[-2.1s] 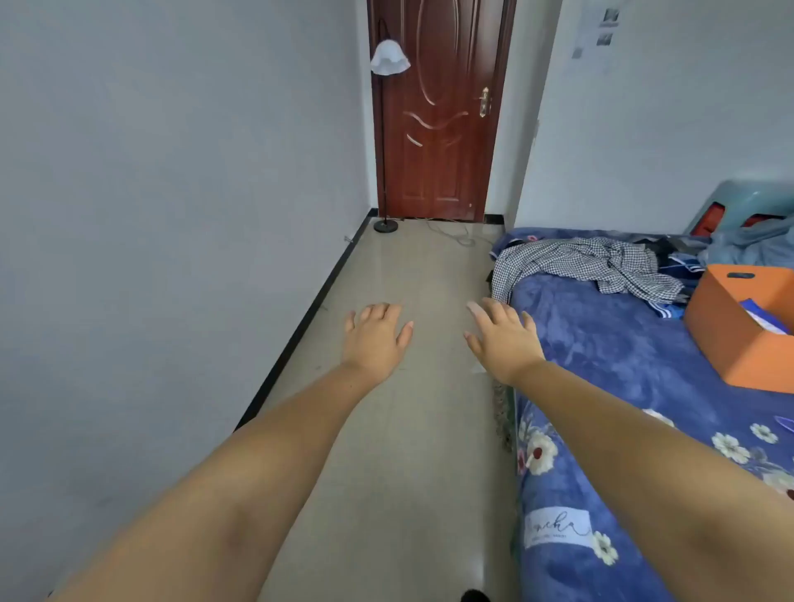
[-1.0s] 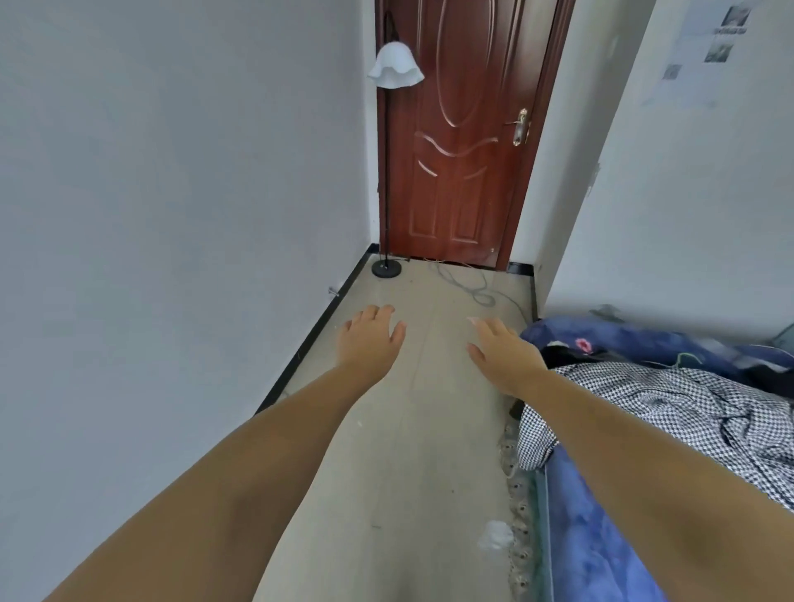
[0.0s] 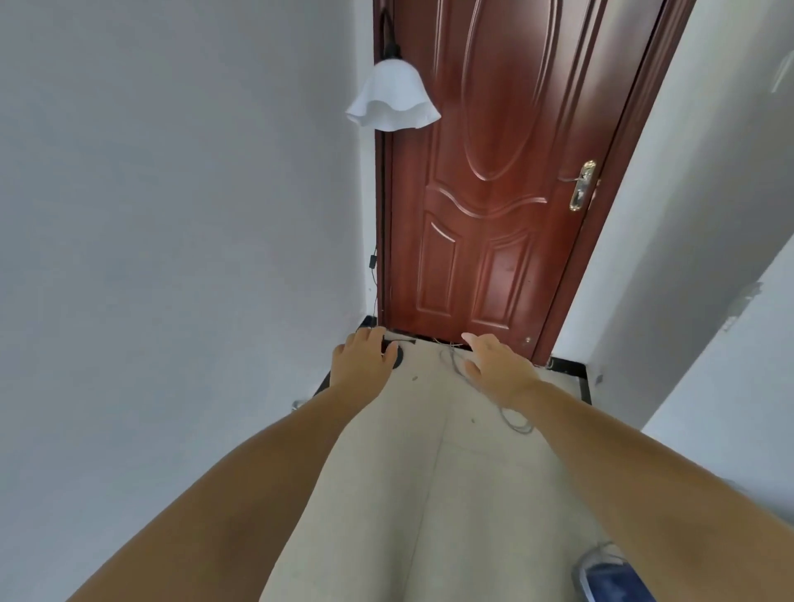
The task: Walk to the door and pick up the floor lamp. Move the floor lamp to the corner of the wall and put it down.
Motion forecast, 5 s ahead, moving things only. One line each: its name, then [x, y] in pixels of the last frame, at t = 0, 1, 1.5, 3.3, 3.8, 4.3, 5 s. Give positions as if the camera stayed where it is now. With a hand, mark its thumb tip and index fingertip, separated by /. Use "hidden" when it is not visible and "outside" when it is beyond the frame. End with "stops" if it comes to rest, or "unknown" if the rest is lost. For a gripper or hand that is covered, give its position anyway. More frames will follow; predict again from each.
black floor lamp with white shade: [388, 217] [388, 217] [388, 217] [370, 253] [370, 243] [348, 201] [314, 282]
black power cord with inline switch: [373, 273] [373, 273] [373, 273] [380, 271] [378, 260] [367, 231] [366, 349]
left hand: [389, 344]/[383, 337] [401, 233]/[391, 239] [390, 265]/[378, 275] [374, 246]/[377, 249] [376, 240]/[373, 244] [352, 203]/[358, 199] [297, 290]/[315, 306]
right hand: [467, 358]/[464, 334] [438, 236]/[439, 232] [416, 266]/[418, 265] [387, 299]/[384, 300] [376, 289]/[374, 293] [359, 269]/[362, 273] [325, 376]/[338, 373]

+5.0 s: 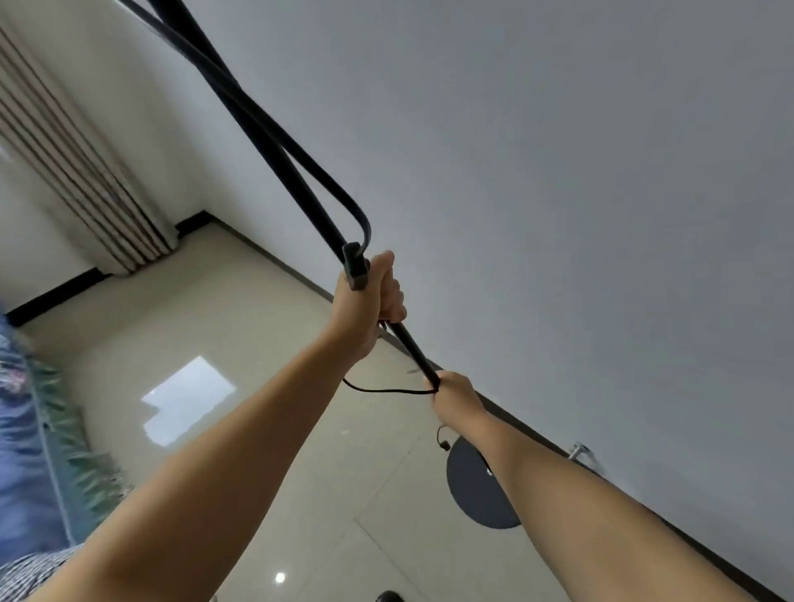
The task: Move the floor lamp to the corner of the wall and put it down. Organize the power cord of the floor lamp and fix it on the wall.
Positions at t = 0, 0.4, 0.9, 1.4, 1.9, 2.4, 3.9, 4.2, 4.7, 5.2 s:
black floor lamp with white shade: [347, 258] [187, 181] [93, 111] [32, 71] [51, 69] [90, 82] [142, 149] stops
black power cord with inline switch: [351, 385] [210, 295] [124, 199] [51, 141] [57, 115] [81, 110] [149, 182] [165, 187] [180, 176] [194, 167]
left hand: [397, 267]/[361, 287] [235, 194]/[207, 206] [132, 130]/[111, 130] [64, 89]/[44, 87] [73, 83]/[56, 76] [101, 89]/[84, 84] [143, 147]/[138, 140] [162, 170]/[165, 173] [194, 168]/[193, 174] [200, 167]/[200, 166]
right hand: [432, 388]/[428, 401] [302, 304]/[305, 310] [198, 226]/[197, 225] [118, 171]/[116, 171] [107, 147]/[104, 147] [122, 141]/[118, 139] [172, 180]/[179, 188] [198, 185]/[195, 188] [186, 189]/[193, 188] [199, 167]/[203, 169]

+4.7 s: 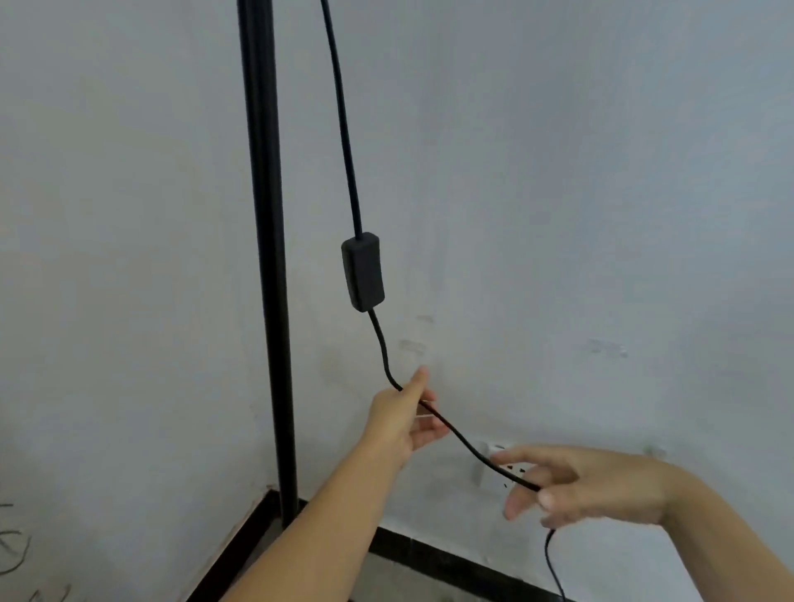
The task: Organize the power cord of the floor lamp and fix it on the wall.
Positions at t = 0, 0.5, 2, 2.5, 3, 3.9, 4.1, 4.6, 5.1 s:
black power cord with inline switch: [447, 425] [432, 363] [470, 365] [512, 352] [527, 343] [526, 343] [527, 344] [537, 340] [545, 337]
left hand: [427, 366]/[433, 394] [408, 354]/[415, 351] [415, 356]/[418, 358] [412, 346]/[423, 354] [414, 346]/[427, 360] stops
right hand: [524, 502]/[491, 471] [443, 358]/[443, 363] [526, 381]/[531, 407] [639, 347]/[632, 357] [634, 356]/[626, 381] [654, 486]/[630, 497] [618, 485]/[599, 489] [518, 538]/[517, 545] [526, 542]/[522, 545]

